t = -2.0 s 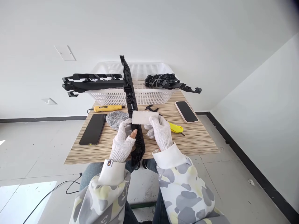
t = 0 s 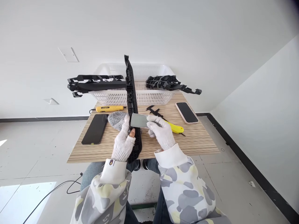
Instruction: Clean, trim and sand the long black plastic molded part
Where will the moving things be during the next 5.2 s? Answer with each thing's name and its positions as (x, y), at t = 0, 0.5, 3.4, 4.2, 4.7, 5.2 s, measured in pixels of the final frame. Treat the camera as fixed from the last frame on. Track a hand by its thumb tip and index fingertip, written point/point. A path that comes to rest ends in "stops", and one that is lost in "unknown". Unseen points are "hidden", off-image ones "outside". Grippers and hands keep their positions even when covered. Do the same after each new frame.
long black plastic molded part: (132, 108) (131, 109) (128, 115) (126, 111) stops
white and gray sanding sponge: (142, 121) (152, 116) (150, 134) (145, 123) (142, 118) (138, 124)
left hand: (134, 129)/(128, 116) (133, 128)/(127, 116) (129, 132)/(126, 122) (129, 128)/(122, 120) stops
right hand: (150, 121)/(150, 116) (155, 120)/(155, 117) (151, 127)/(155, 129) (143, 112)/(147, 115) (139, 112)/(141, 115) (138, 114)/(140, 115)

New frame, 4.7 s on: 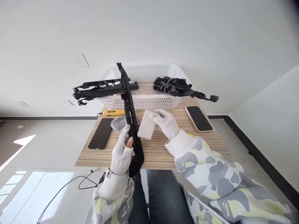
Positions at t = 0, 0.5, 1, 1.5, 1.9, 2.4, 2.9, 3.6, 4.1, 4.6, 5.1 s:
white and gray sanding sponge: (147, 125) (143, 133) (143, 126) (141, 136) (141, 136) (143, 125) (148, 112) (142, 134) (144, 136) (148, 143) (148, 143)
right hand: (143, 120)/(147, 121) (142, 122)/(145, 122) (144, 120)/(148, 120) (135, 141)/(137, 124) (137, 128)/(143, 119) (139, 126)/(144, 117) (144, 117)/(150, 111) (136, 132)/(138, 127) (136, 124)/(139, 128) (137, 134)/(138, 136) (137, 134)/(140, 136)

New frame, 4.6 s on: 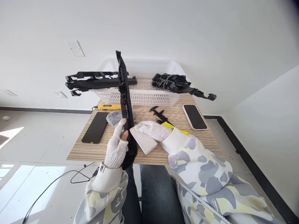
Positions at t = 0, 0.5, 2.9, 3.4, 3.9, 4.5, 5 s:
long black plastic molded part: (126, 108) (126, 107) hidden hidden (130, 110) (136, 111) (140, 127)
white and gray sanding sponge: (143, 139) (144, 139) (143, 144) (146, 156) (143, 150) (149, 136) (160, 127)
right hand: (133, 129)/(134, 131) (133, 129)/(136, 131) (145, 133)/(148, 127) (145, 142)/(145, 131) (142, 143)/(142, 132) (150, 127)/(152, 122) (164, 133)/(163, 124)

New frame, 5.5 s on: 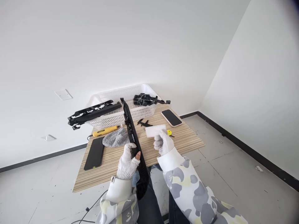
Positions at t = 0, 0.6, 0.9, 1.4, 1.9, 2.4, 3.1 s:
white and gray sanding sponge: (156, 131) (145, 132) (144, 134) (144, 134) (142, 134) (134, 135) (138, 132)
left hand: (138, 151)/(134, 148) (138, 156)/(136, 151) (140, 157)/(137, 154) (140, 152)/(136, 158) (138, 155)/(140, 153) (139, 159)/(143, 158) (138, 160)/(141, 158)
right hand: (157, 128)/(159, 134) (146, 130)/(150, 136) (145, 132)/(149, 137) (145, 131)/(149, 137) (143, 130)/(147, 136) (137, 131)/(142, 134) (140, 128)/(144, 135)

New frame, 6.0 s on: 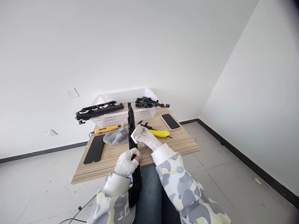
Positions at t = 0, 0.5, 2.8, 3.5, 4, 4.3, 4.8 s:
white and gray sanding sponge: hidden (136, 135) (144, 135) (147, 131) (147, 143) (142, 151) (143, 155)
left hand: (137, 158)/(138, 159) (136, 159)/(136, 161) (137, 156)/(139, 145) (136, 153)/(129, 137) (135, 150)/(127, 137) (131, 148)/(127, 138) (134, 148)/(128, 138)

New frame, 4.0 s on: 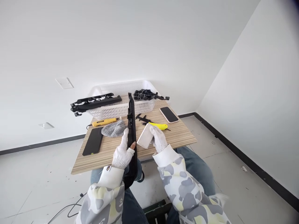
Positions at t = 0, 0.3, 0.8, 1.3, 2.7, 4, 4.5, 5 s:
long black plastic molded part: (132, 133) (131, 132) (132, 132) (132, 130) (139, 126) (135, 124) stops
white and gray sanding sponge: (146, 136) (141, 143) (141, 147) (140, 138) (142, 141) hidden (143, 142) (146, 136)
left hand: (133, 142)/(125, 129) (129, 140)/(125, 130) (132, 140)/(126, 131) (131, 140)/(126, 130) (138, 140)/(137, 134) (133, 142)/(133, 137) (134, 145)/(133, 136) (133, 144)/(132, 135)
right hand: (147, 127)/(148, 130) (139, 130)/(142, 134) (136, 133)/(142, 139) (139, 131)/(143, 136) (141, 138)/(146, 135) unknown

